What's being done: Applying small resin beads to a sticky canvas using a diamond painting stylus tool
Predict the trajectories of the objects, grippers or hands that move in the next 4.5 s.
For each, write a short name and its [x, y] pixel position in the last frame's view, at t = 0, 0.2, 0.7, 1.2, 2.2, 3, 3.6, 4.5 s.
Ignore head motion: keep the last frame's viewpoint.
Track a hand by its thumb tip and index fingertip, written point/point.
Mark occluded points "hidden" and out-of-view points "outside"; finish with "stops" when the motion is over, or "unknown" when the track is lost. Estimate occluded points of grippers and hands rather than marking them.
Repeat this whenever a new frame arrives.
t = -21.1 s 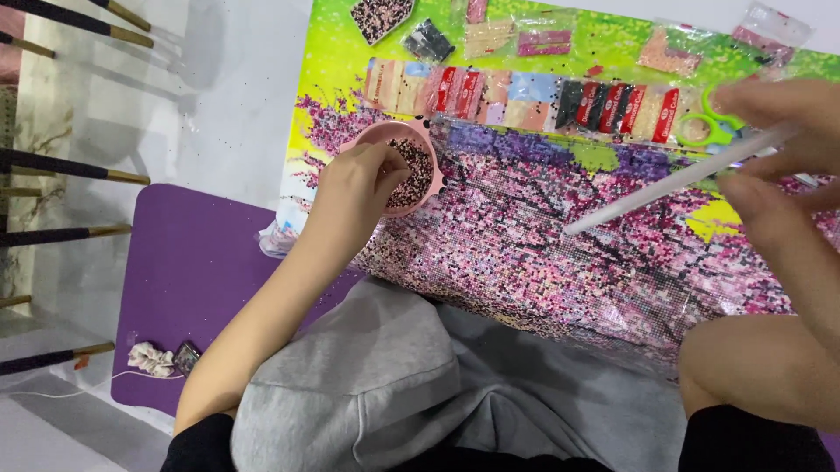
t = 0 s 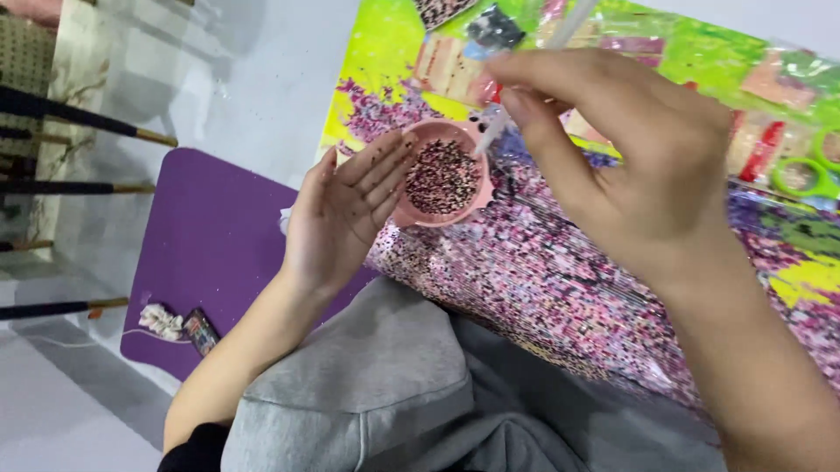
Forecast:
translucent white stylus pen: [535, 68] [495, 75] [504, 84] [495, 89] [542, 57] [493, 142] [488, 150] [482, 166]
left hand: [333, 152]/[399, 134] [336, 156]/[397, 141] [359, 158]/[414, 145] [362, 158]/[414, 143] [360, 164]/[408, 146] [367, 163]/[412, 144] [360, 163]/[408, 147] [370, 163]/[412, 148]
right hand: [515, 87]/[502, 71] [476, 95]/[535, 40] [482, 101]/[486, 93] [478, 111]/[464, 83] [523, 66]/[507, 66] [491, 151]/[476, 135] [490, 151]/[474, 143] [475, 171]/[463, 159]

